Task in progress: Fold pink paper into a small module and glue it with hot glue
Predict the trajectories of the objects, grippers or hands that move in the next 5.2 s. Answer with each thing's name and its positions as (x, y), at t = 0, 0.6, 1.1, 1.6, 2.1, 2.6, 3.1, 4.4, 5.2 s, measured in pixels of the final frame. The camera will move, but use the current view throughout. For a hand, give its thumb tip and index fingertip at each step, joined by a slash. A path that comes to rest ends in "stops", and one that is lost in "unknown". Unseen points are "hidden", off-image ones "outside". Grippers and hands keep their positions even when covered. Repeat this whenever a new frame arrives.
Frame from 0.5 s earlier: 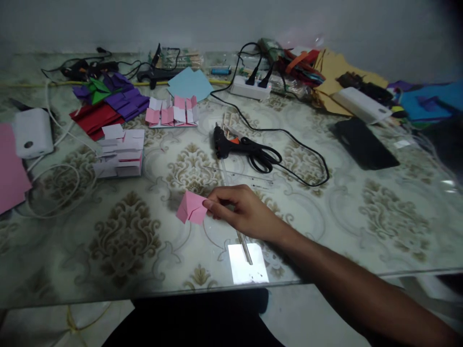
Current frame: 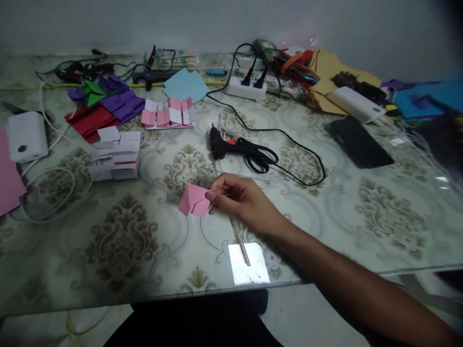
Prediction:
small folded pink paper module: (195, 200) (202, 205) (194, 202) (188, 203) (201, 201) (198, 204) (202, 207) (199, 213) (195, 209)
right hand: (200, 198)/(210, 199) (203, 193)/(212, 187) (198, 224)/(197, 198) (192, 222)/(193, 198) (202, 198)/(204, 200) (199, 196)/(207, 200) (201, 205)/(205, 205) (191, 214)/(209, 207) (190, 208)/(200, 211)

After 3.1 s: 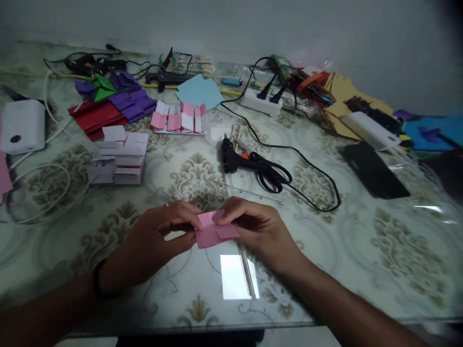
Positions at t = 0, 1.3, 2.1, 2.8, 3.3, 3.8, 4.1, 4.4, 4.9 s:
small folded pink paper module: (215, 230) (209, 235) (204, 229) (209, 233) (207, 234) (208, 237) (204, 236) (202, 227) (205, 231)
left hand: (199, 235)/(204, 235) (201, 234)/(195, 233) (201, 229)/(194, 226) (209, 235)/(198, 256) (209, 238)/(194, 262) (210, 241)/(194, 265) (199, 228)/(189, 256) (192, 217)/(190, 241) (198, 228)/(194, 241)
right hand: (216, 231)/(219, 228) (202, 238)/(221, 228) (202, 230)/(209, 232) (205, 231)/(212, 240) (213, 228)/(210, 242) (217, 221)/(221, 246) (211, 223)/(216, 234) (211, 225)/(217, 231) (208, 226)/(217, 223)

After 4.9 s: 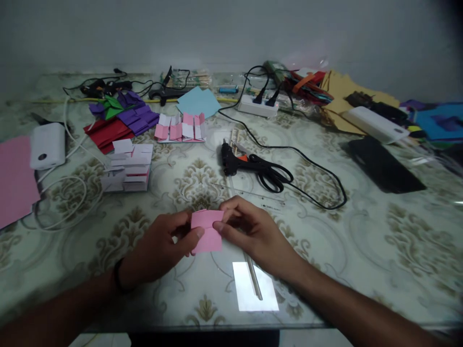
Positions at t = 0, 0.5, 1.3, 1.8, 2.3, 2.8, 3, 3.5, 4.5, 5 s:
small folded pink paper module: (207, 230) (205, 231) (204, 238) (208, 244) (208, 242) (211, 248) (212, 244) (212, 249) (200, 238) (203, 249)
left hand: (201, 228)/(198, 241) (195, 234)/(200, 234) (204, 234)/(192, 253) (200, 230)/(204, 239) (201, 228)/(203, 238) (200, 237)/(198, 252) (200, 234)/(199, 248) (202, 236)/(196, 256) (197, 234)/(189, 243) (201, 245)/(187, 258)
right hand: (209, 225)/(218, 222) (218, 225)/(212, 231) (204, 228)/(211, 233) (206, 230)/(209, 240) (208, 231)/(210, 238) (206, 239)/(211, 247) (206, 236)/(211, 242) unknown

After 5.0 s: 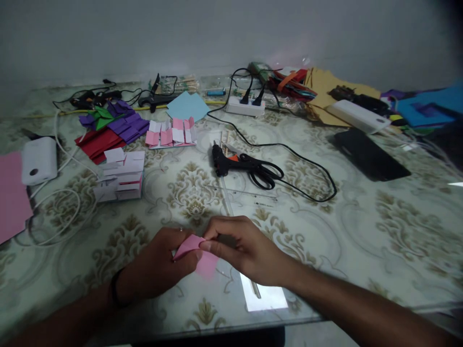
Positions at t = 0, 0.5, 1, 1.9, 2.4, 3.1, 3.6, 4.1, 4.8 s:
small folded pink paper module: (198, 253) (196, 237) (199, 230) (200, 245) (199, 253) (202, 244) (203, 255) (202, 261) (203, 246)
left hand: (196, 248)/(183, 263) (197, 236)/(190, 256) (198, 233)/(194, 245) (197, 240)/(188, 252) unknown
right hand: (194, 247)/(208, 256) (196, 234)/(212, 248) (202, 223)/(222, 245) (206, 249)/(214, 250) (212, 254)/(221, 254) (208, 243)/(212, 248) (208, 255)/(208, 257) (213, 260)/(220, 260) (210, 243)/(214, 249)

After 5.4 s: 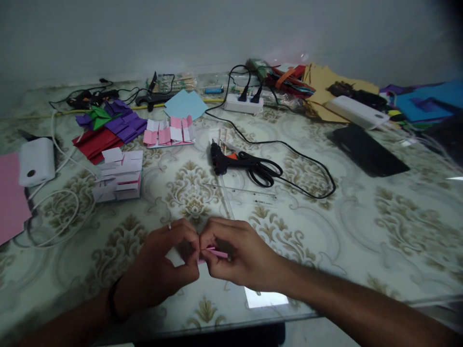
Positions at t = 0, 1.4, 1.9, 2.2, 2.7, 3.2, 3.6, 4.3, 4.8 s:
small folded pink paper module: (207, 254) (202, 243) (201, 238) (200, 241) (201, 252) (202, 258) (201, 258) (202, 247) (204, 250)
left hand: (189, 251)/(195, 256) (189, 236)/(189, 245) (189, 240)/(197, 236) (189, 239)/(195, 245) (194, 246)/(197, 259) (195, 252)/(196, 269) (191, 255)/(193, 271) (191, 244)/(194, 251) (190, 248)/(195, 256)
right hand: (206, 255)/(208, 259) (206, 241)/(204, 231) (208, 234)/(210, 235) (203, 242)/(206, 247) (203, 251)/(208, 257) (207, 259)/(210, 265) (212, 256)/(214, 264) (205, 246)/(208, 251) (204, 250)/(207, 258)

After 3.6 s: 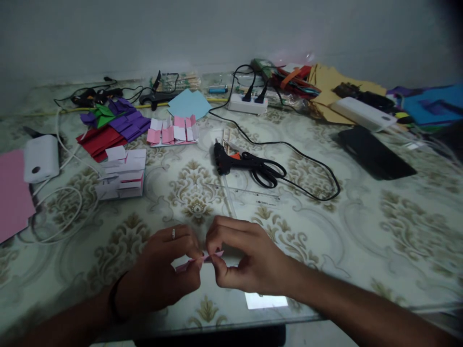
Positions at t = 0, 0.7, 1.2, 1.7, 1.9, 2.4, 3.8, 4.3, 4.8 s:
small folded pink paper module: (203, 257) (205, 246) (207, 250) (207, 251) (209, 249) (207, 251) (199, 231) (200, 230) (194, 230)
left hand: (193, 254)/(195, 270) (193, 243)/(196, 250) (193, 247)/(197, 256) (187, 247)/(195, 253) (189, 246)/(196, 251) (193, 251)/(197, 256) (194, 227)/(190, 238) (194, 229)/(197, 219) (190, 225)/(193, 214)
right hand: (215, 255)/(217, 264) (208, 245)/(211, 251) (206, 250)/(210, 257) (213, 251)/(215, 258) (212, 250)/(214, 256) (217, 255)/(218, 257) (207, 229)/(211, 221) (207, 230)/(206, 222) (213, 235)/(202, 234)

